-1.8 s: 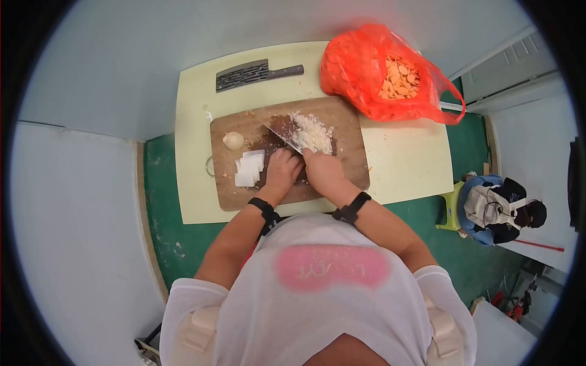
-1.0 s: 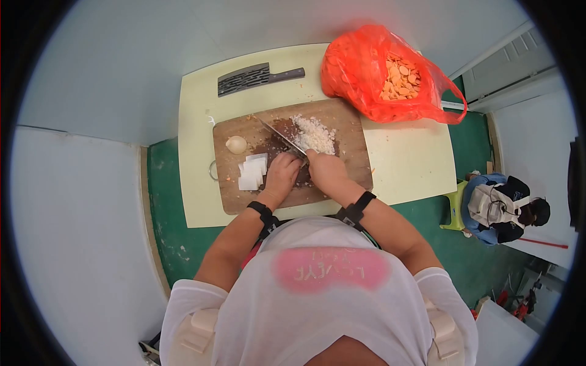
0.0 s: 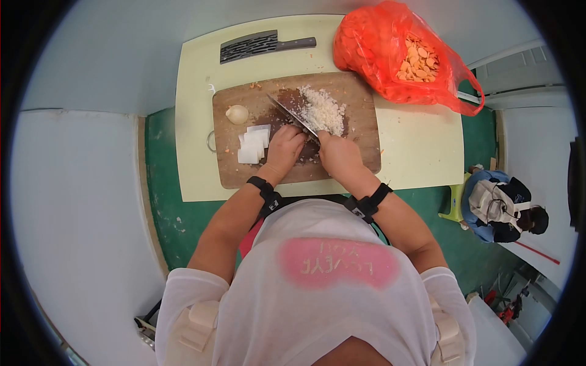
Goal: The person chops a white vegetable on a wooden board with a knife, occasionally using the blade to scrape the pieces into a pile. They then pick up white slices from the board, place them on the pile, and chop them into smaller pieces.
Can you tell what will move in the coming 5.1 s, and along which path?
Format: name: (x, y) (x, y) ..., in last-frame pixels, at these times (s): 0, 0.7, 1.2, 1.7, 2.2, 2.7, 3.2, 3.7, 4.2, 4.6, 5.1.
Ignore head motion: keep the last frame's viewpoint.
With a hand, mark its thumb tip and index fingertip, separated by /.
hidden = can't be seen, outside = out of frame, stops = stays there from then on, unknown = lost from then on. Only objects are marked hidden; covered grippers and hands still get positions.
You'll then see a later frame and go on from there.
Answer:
steel cleaver with smooth blade: (294, 115) (293, 117) (294, 115) (293, 115) (290, 114) (318, 96) (323, 100) (324, 95) (350, 89) (340, 91) (322, 102)
left hand: (303, 142)/(305, 137) (302, 143)/(304, 138) (303, 143)/(304, 139) (301, 144)/(303, 139) (301, 144)/(303, 139) (300, 140)/(305, 127) (305, 140)/(308, 135) (308, 134)/(305, 126) (328, 141)/(328, 140) (297, 128)/(294, 127) (289, 100)/(313, 104)
right hand: (324, 145)/(324, 140) (321, 146)/(321, 142) (324, 149)/(324, 144) (324, 149)/(324, 145) (318, 145)/(319, 142) (343, 134)/(345, 129) (348, 140)/(350, 136) (348, 136)/(351, 129) (365, 135)/(366, 126) (360, 137)/(358, 129) (339, 134)/(335, 129)

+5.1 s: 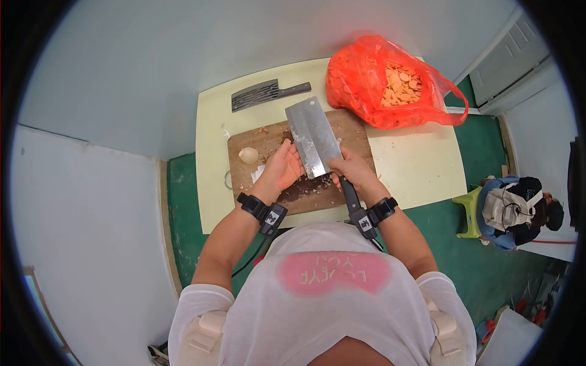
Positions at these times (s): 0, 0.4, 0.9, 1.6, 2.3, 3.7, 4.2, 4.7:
steel cleaver with smooth blade: (313, 137) (319, 139) (328, 139) (338, 140) (309, 143) (296, 146) stops
left hand: (288, 139)/(308, 140) (291, 148)/(304, 151) (300, 158)/(301, 153) (317, 163)/(318, 160) (305, 169)/(304, 159) stops
right hand: (330, 162)/(327, 158) (333, 165)/(330, 161) (345, 168)/(342, 162) (353, 172)/(353, 166) (331, 171)/(334, 166) (323, 170)/(323, 165) (323, 165)/(325, 160) (321, 169)/(323, 165)

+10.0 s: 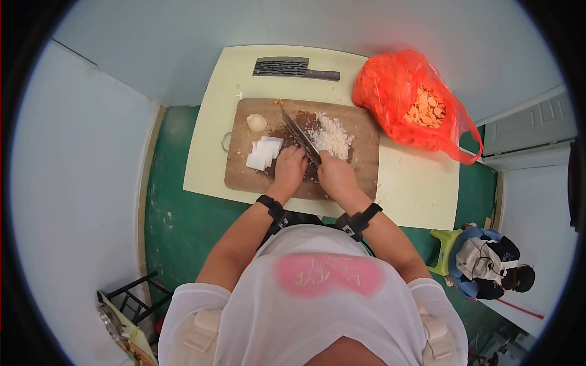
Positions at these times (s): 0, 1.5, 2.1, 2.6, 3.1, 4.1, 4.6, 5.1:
steel cleaver with smooth blade: (301, 136) (319, 132) (314, 138) (327, 130) (330, 131) (369, 140) (341, 135) (334, 136)
left hand: (304, 160)/(303, 157) (310, 158)/(308, 157) (298, 159)/(296, 157) (293, 156)/(290, 154) (300, 149)/(298, 147) (329, 125)/(327, 123) (313, 141)/(312, 138) (308, 127)/(307, 124)
right hand: (322, 167)/(324, 162) (340, 162)/(342, 158) (338, 166)/(337, 161) (349, 163)/(348, 159) (353, 162)/(352, 159) (374, 174)/(376, 172) (361, 167)/(359, 164) (355, 169)/(355, 167)

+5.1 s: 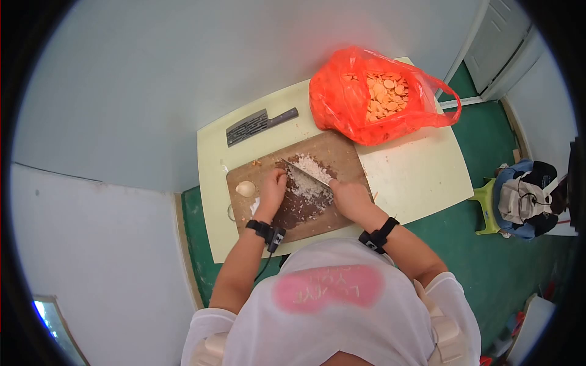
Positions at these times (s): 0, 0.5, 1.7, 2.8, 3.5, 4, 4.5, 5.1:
steel cleaver with smooth blade: (306, 175) (340, 165) (306, 185) (304, 183) (301, 186) (308, 187) (308, 183) (302, 191)
left hand: (284, 176)/(284, 173) (301, 156)/(302, 153) (294, 197)/(294, 196) (282, 212)/(280, 210) (260, 206)/(259, 205) (264, 206)/(260, 204) (253, 214)/(250, 211) (253, 217)/(250, 215)
right hand: (338, 194)/(338, 192) (359, 192)/(361, 187) (328, 196)/(328, 192) (340, 199)/(338, 196) (336, 199)/(334, 196) (341, 201)/(338, 197) (342, 197)/(341, 195) (338, 205)/(336, 201)

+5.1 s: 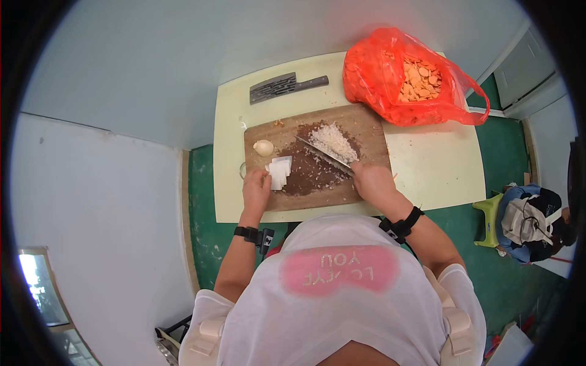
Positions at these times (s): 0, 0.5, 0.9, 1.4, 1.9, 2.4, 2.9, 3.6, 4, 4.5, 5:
steel cleaver with smooth blade: (325, 156) (332, 154) (333, 153) (334, 154) (334, 154) (334, 155) (343, 158) (347, 157) (340, 153) stops
small stack of white vegetable slices: (276, 182) (276, 182) (276, 182) (276, 182) (276, 182) (278, 177) (323, 179) (336, 171) (338, 167) stops
left hand: (268, 177)/(265, 175) (265, 178)/(263, 176) (269, 183)/(264, 174) (274, 190)/(270, 175) (272, 191)/(270, 181) (273, 191)/(273, 189) (307, 180)/(307, 175) (320, 167)/(324, 162) (316, 170)/(321, 157) (321, 178)/(325, 167) (321, 173)/(323, 165)

